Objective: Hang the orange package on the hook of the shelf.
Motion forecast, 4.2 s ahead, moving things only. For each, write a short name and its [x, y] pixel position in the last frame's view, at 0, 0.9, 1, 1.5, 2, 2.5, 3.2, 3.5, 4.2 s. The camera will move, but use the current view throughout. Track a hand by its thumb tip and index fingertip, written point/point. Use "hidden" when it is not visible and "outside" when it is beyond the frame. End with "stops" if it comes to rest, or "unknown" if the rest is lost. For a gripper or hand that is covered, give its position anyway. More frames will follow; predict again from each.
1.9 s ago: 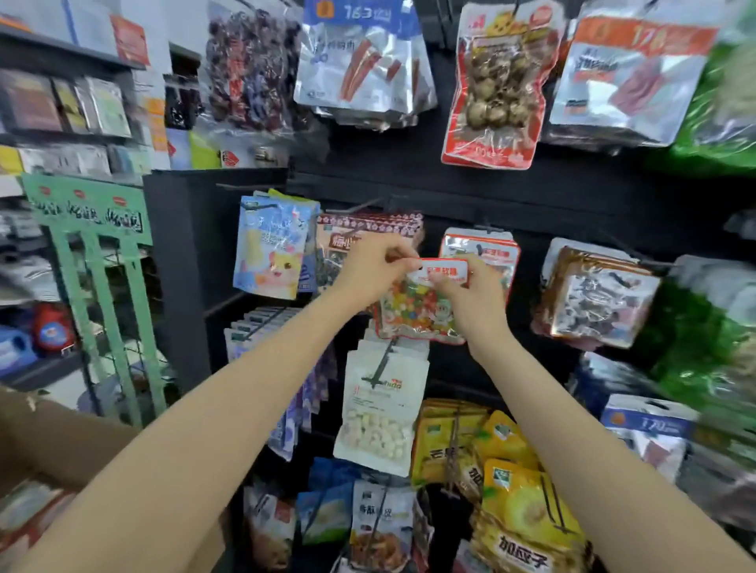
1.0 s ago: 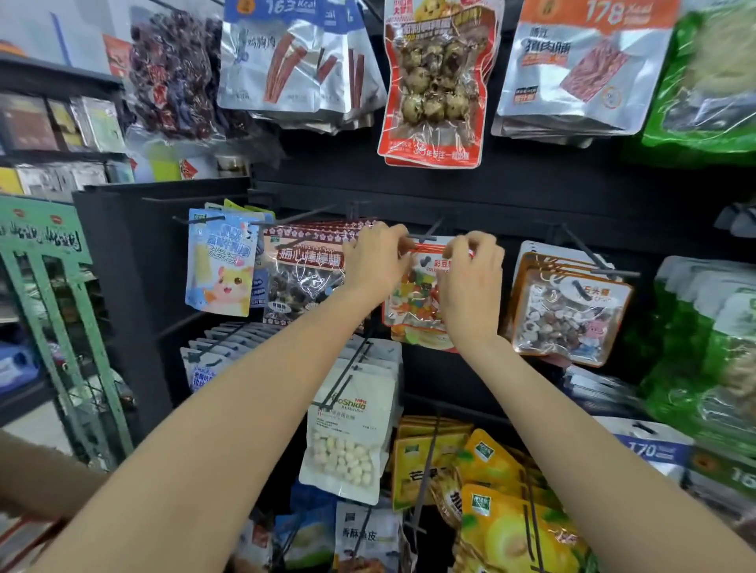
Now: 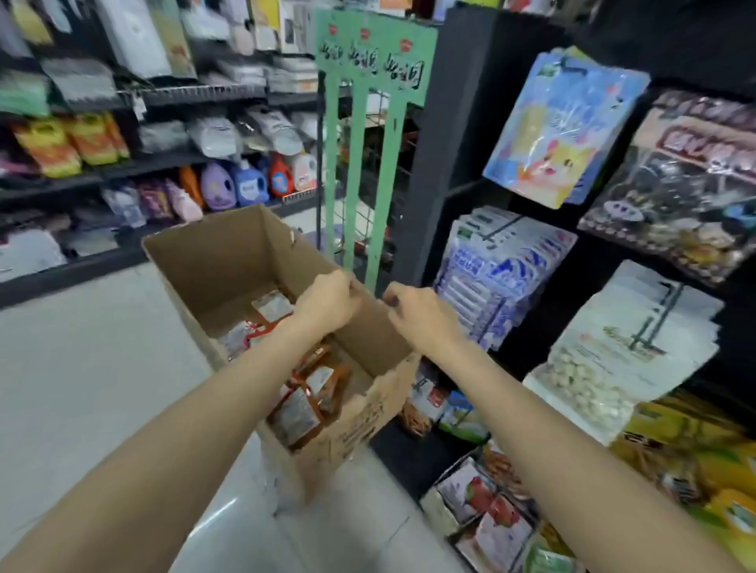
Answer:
orange-red packet of colorful candy: hidden [288, 330] [288, 328] [279, 289] [477, 226] outside outside outside hidden
left hand: [355, 293]/[356, 294] [272, 343]/[271, 346] [268, 345]/[269, 344] [257, 270]/[267, 283] [446, 208]/[449, 203] outside outside outside [374, 261]/[376, 270]
right hand: [394, 302]/[386, 295] [293, 357]/[292, 331] [292, 353]/[289, 327] [283, 288]/[296, 280] [468, 237]/[544, 196] outside outside outside [401, 290]/[394, 286]

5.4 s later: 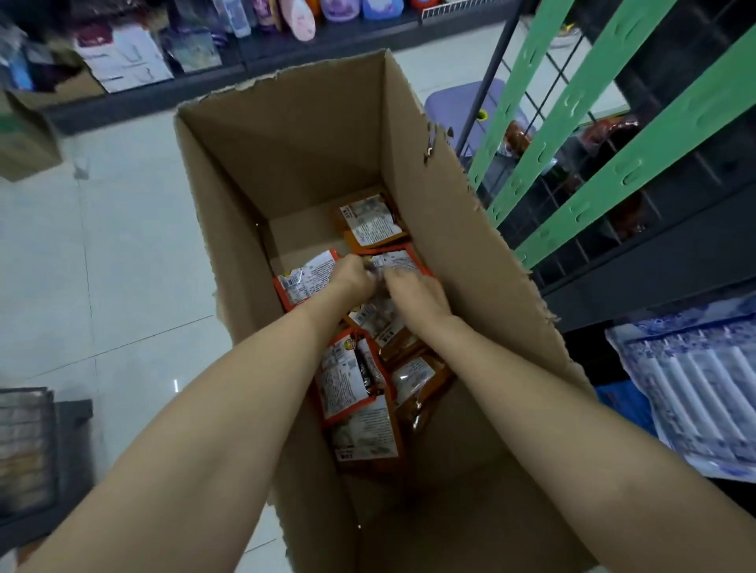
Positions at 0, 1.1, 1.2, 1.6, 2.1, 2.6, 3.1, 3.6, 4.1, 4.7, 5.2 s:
orange packet of stone candy: hidden hidden hidden hidden hidden hidden hidden [402, 313] [393, 302] [439, 356] hidden

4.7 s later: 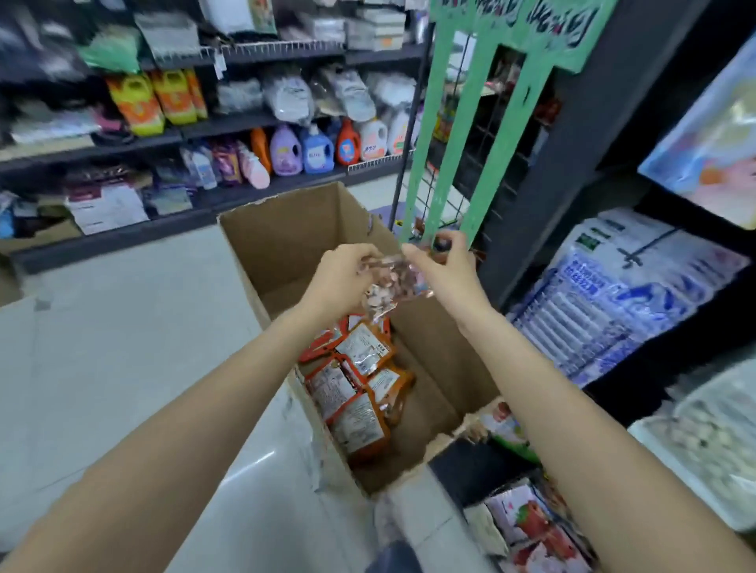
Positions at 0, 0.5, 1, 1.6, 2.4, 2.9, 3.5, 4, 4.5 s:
orange packet of stone candy: [393, 284] outside hidden hidden hidden hidden hidden hidden hidden
orange packet of stone candy: [364, 348] hidden hidden hidden hidden hidden [369, 339] [371, 315] [409, 287]
left hand: [374, 272]/[382, 269] outside unknown
right hand: [404, 244]/[430, 232] outside unknown

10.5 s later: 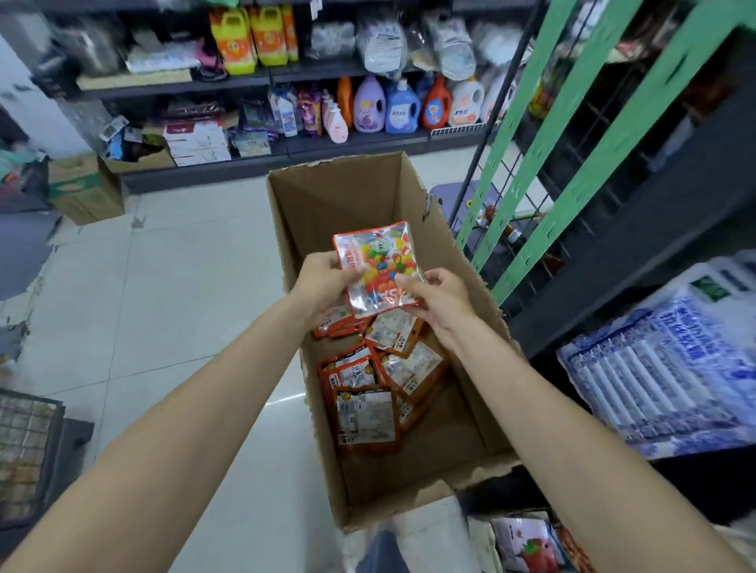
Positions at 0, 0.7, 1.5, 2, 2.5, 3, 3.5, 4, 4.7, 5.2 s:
orange-red packet of colorful candy: [379, 268] outside hidden hidden hidden hidden hidden hidden hidden hidden
orange-red packet of colorful candy: [333, 319] [333, 319] [333, 319] [333, 319] [333, 319] [333, 319] [333, 319] [333, 319] [335, 315] [379, 317]
left hand: [366, 266]/[366, 265] outside unknown
right hand: [393, 282]/[412, 275] outside unknown

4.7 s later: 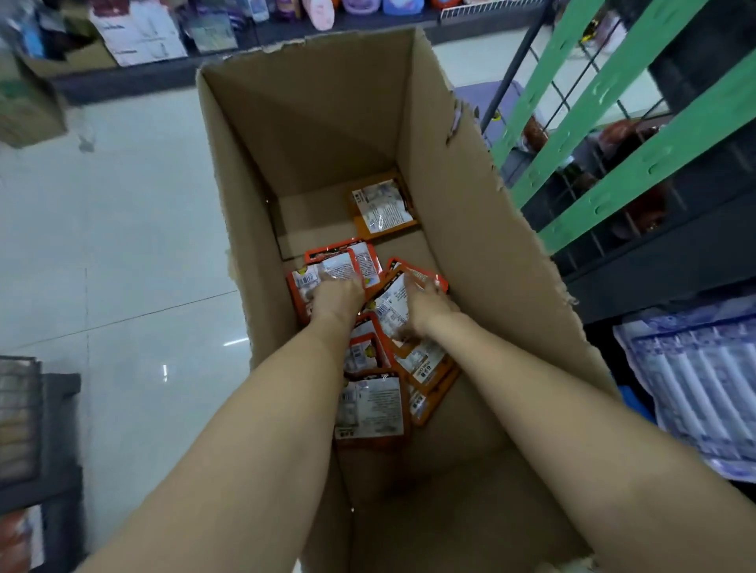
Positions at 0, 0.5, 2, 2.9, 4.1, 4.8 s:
orange-red packet of colorful candy: [323, 281] [382, 307] hidden hidden hidden hidden
orange-red packet of colorful candy: [360, 261] hidden hidden hidden [347, 268] [479, 402]
left hand: [335, 292]/[346, 275] [359, 276]/[366, 267] unknown
right hand: [392, 334]/[408, 269] [397, 294]/[398, 243] unknown

